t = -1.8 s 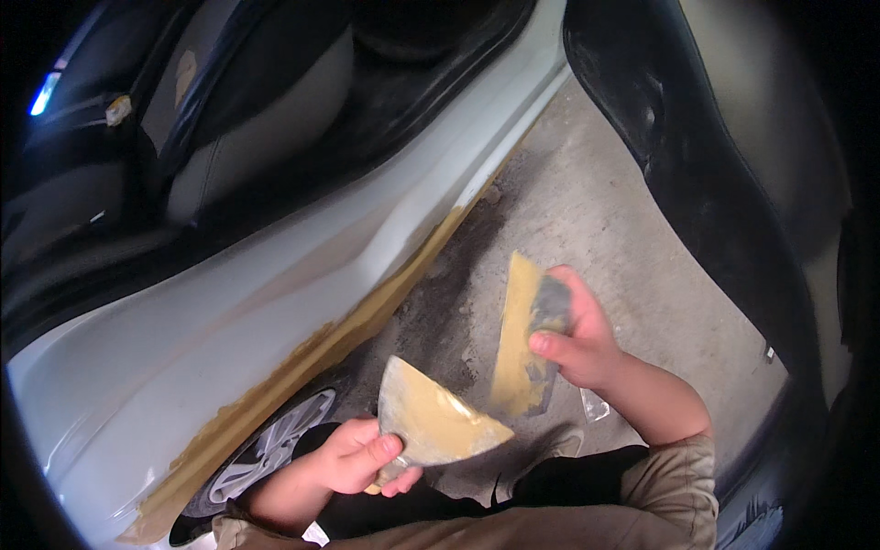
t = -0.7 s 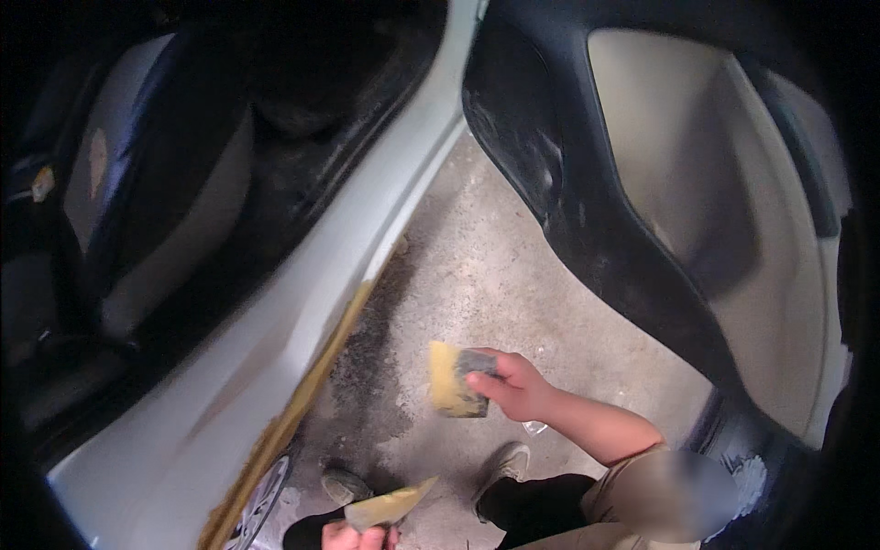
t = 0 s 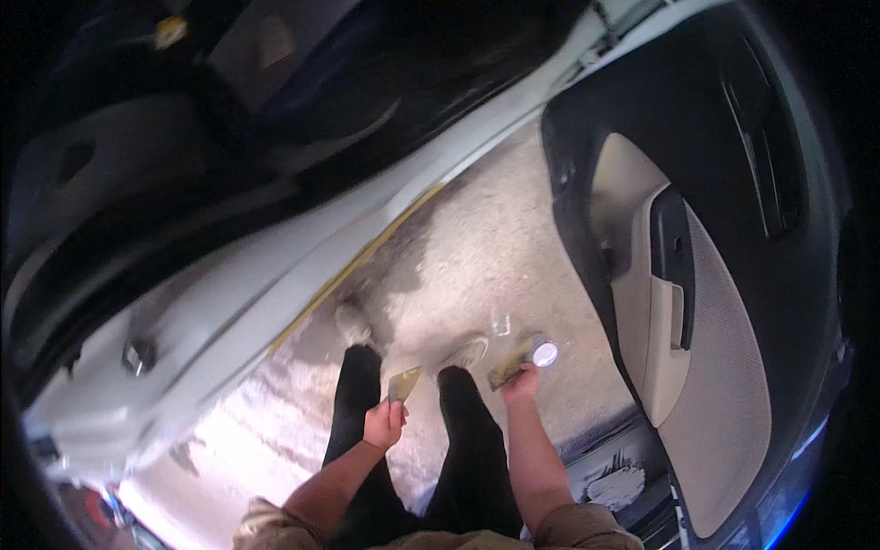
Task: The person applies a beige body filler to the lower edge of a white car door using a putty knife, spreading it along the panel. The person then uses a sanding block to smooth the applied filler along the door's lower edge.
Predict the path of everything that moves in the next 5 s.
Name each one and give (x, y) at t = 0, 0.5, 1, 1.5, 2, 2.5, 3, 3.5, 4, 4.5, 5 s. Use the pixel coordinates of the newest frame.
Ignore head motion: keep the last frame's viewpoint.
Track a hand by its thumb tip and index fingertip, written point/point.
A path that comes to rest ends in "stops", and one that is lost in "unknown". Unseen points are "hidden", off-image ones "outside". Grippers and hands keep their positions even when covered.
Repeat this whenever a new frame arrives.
triangular putty knife: (401, 386) (362, 487) (340, 489) (378, 498) (426, 544) outside outside outside outside outside outside
rectangular metal filler spreader: (510, 366) (539, 415) (533, 485) (591, 485) (648, 496) outside outside (550, 522) (522, 520) outside outside
white rear car door: (701, 261) (701, 261) (701, 261) (701, 261) (723, 290) (728, 354) (496, 354) (172, 375) stops
left hand: (397, 402)/(402, 413) (361, 503)/(374, 508) (338, 504)/(342, 511) (374, 518)/(377, 511) outside outside outside outside outside outside outside
right hand: (519, 362)/(515, 351) (548, 410)/(543, 387) (543, 477)/(543, 462) (609, 476)/(625, 461) (673, 487)/(682, 475) outside/(627, 543) (560, 544)/(561, 528) (556, 520)/(558, 503) (530, 519)/(528, 507) outside outside

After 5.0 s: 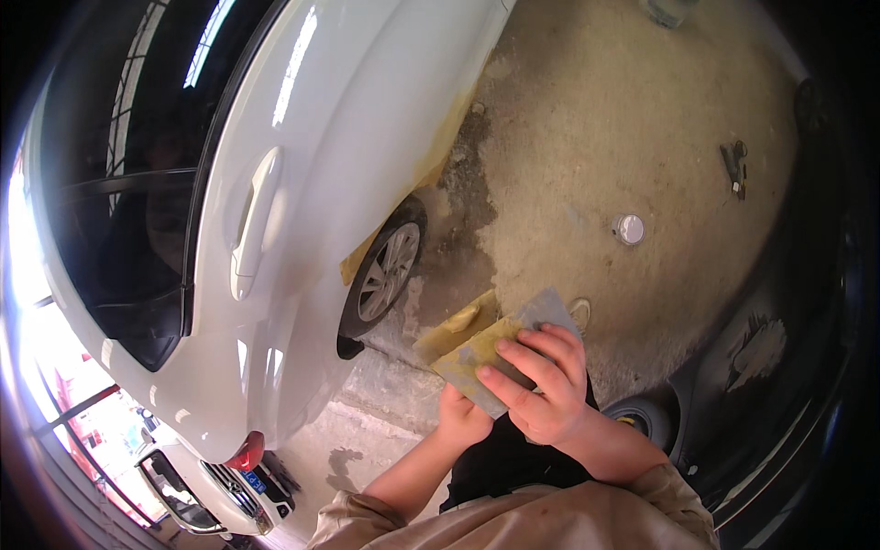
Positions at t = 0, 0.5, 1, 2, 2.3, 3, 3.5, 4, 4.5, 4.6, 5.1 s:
triangular putty knife: (451, 337) (410, 346) (307, 263) (243, 84) hidden hidden hidden hidden hidden hidden hidden
rectangular metal filler spreader: (503, 352) (478, 342) (517, 284) (470, 197) (441, 188) (439, 179) (451, 158) (452, 156) (447, 155) (447, 153) (440, 154)
left hand: (500, 384)/(496, 352) (445, 382)/(437, 379) (327, 295)/(335, 297) (261, 118)/(264, 105) (222, 84)/(236, 112) (294, 62)/(306, 84) (302, 62)/(313, 84) stops
right hand: (503, 397)/(483, 366) (501, 366)/(479, 342) (526, 283)/(518, 264) (470, 198)/(469, 193) (442, 190)/(443, 185) (442, 178)/(442, 175) (450, 164)/(451, 161) (448, 160)/(448, 157) (444, 160)/(446, 153) stops

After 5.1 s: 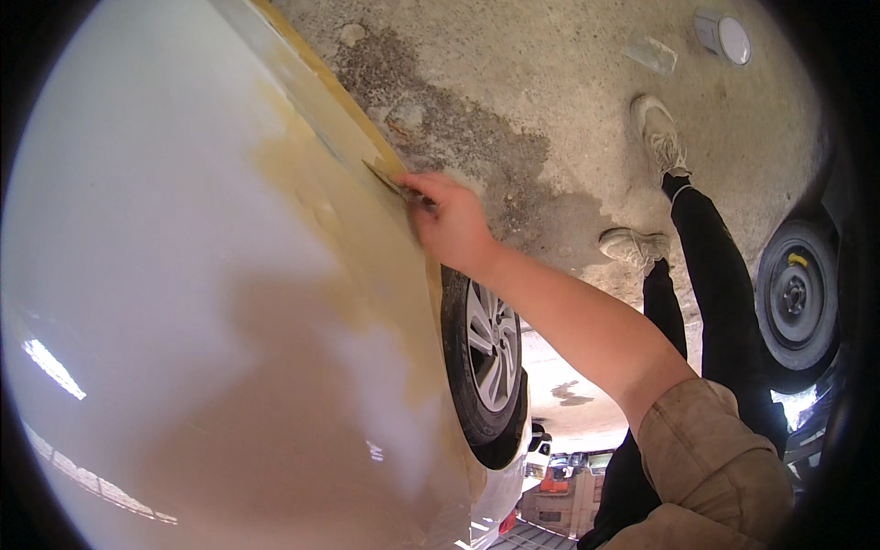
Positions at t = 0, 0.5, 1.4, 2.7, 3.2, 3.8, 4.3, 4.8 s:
rectangular metal filler spreader: (397, 188) (403, 226) (406, 264) (413, 321) (477, 345) hidden hidden hidden
right hand: (418, 205)/(399, 180) (430, 251)/(406, 214) (433, 296)/(410, 249) (441, 351)/(412, 305) (481, 369)/(468, 345) unknown

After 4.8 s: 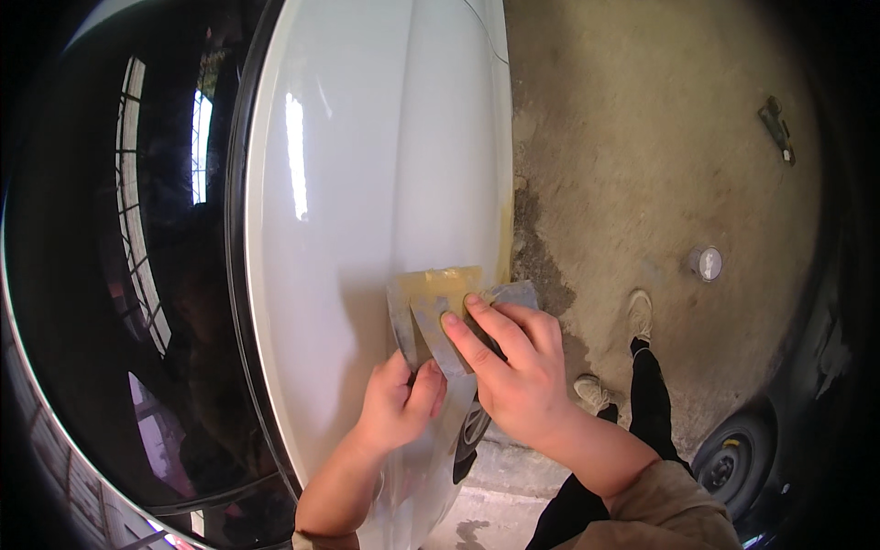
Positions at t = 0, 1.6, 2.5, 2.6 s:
rectangular metal filler spreader: (470, 324) (509, 285) (486, 336) (485, 337)
left hand: (430, 362)/(435, 366) (286, 368)/(312, 401) (306, 369)/(331, 408) (308, 368)/(332, 409)
right hand: (481, 357)/(454, 321) (512, 294)/(510, 280) (493, 352)/(490, 326) (492, 355)/(489, 329)

